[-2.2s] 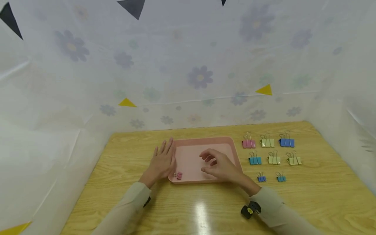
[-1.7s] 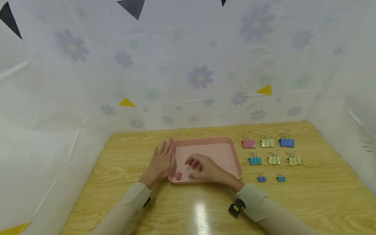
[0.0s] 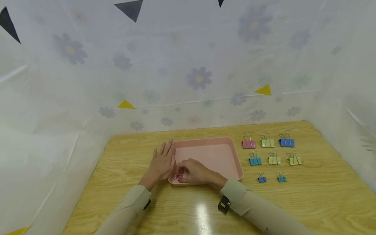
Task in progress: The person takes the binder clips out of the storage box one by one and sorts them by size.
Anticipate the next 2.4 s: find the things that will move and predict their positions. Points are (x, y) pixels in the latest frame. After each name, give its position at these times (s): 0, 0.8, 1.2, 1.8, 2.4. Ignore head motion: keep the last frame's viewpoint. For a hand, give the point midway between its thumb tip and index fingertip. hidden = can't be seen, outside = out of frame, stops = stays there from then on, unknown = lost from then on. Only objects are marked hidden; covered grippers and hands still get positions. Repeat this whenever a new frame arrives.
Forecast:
small pink binder clip: (180, 177) (188, 173) (195, 170) (216, 169) (235, 169)
right hand: (181, 179) (189, 175) (196, 173) (217, 171) (236, 171)

